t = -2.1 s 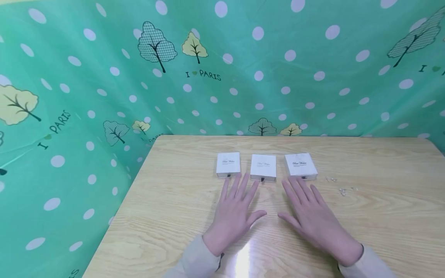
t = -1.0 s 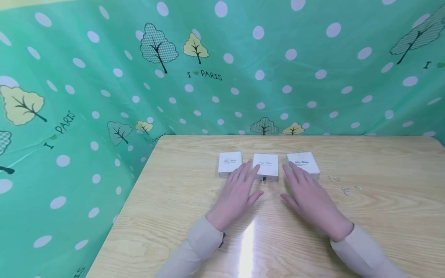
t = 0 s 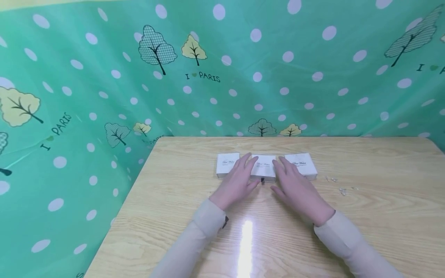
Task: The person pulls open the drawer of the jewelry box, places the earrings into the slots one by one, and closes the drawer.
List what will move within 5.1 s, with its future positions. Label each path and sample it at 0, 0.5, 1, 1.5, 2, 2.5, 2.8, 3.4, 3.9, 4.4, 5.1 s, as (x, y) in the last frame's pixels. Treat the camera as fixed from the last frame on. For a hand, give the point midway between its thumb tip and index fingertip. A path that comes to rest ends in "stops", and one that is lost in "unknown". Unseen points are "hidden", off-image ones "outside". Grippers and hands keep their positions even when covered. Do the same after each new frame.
white jewelry box with sliding drawer: (264, 168) (264, 168) (263, 166) (263, 167) (263, 167) (264, 169) (263, 170) (262, 176) (263, 184) (264, 192) (267, 196)
left hand: (256, 169) (256, 166) (260, 165) (262, 167) (261, 169) (263, 171) (262, 172) (259, 178) (261, 187) (262, 195) (265, 202)
right hand: (272, 174) (267, 171) (266, 170) (266, 171) (267, 170) (267, 171) (266, 174) (266, 180) (267, 189) (266, 196) (270, 200)

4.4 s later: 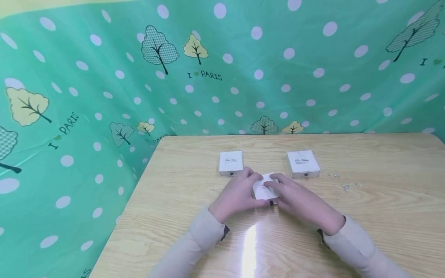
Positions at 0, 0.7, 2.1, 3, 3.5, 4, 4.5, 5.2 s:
white jewelry box with sliding drawer: (266, 188) (269, 193) (271, 195) stops
right hand: (268, 193) (272, 197) (273, 192) (281, 192) (283, 196) (282, 200) (283, 202) (289, 202)

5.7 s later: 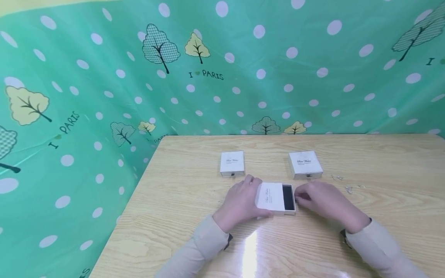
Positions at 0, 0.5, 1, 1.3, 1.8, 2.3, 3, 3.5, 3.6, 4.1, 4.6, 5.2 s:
small silver earring: (334, 177) (334, 177) (334, 177) (334, 177) (334, 177) (334, 177) (334, 177) (334, 177) (331, 177) (331, 177) (329, 175) (321, 175)
left hand: (264, 201) (264, 201) (264, 202) (264, 201) (264, 201) (273, 199) stops
right hand: (297, 204) (302, 204) (307, 205) (307, 204) (307, 198) (317, 188) (332, 179) (332, 180) (331, 181) (331, 180) (329, 178) (323, 179)

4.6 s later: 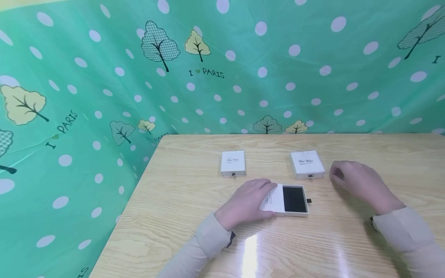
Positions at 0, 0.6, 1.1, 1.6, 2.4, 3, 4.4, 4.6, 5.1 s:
small silver earring: (332, 176) (324, 176) (312, 178) (301, 189) (296, 195) (294, 198) stops
right hand: (332, 179) (326, 179) (314, 182) (301, 192) (296, 199) (294, 201) (295, 203) (295, 203) (293, 196)

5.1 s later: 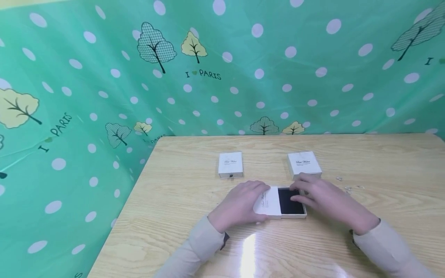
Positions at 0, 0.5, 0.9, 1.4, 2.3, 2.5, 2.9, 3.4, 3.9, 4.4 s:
small silver earring: (339, 179) (339, 179) (339, 179) (339, 179) (337, 179) (336, 179) (335, 179) (332, 176) (325, 179) (308, 185)
right hand: (291, 197) (317, 183) (327, 182) (335, 180) (336, 182) (335, 182) (336, 182) (332, 180) (325, 183) (307, 189)

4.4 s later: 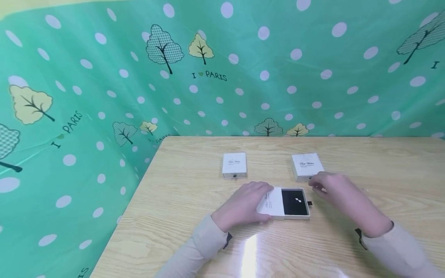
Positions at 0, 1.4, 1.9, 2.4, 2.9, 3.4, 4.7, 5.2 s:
small silver earring: (311, 186) (285, 198) stops
right hand: (311, 190) (284, 200) (283, 201) (283, 203) (283, 202) (282, 202) (291, 195) (301, 192)

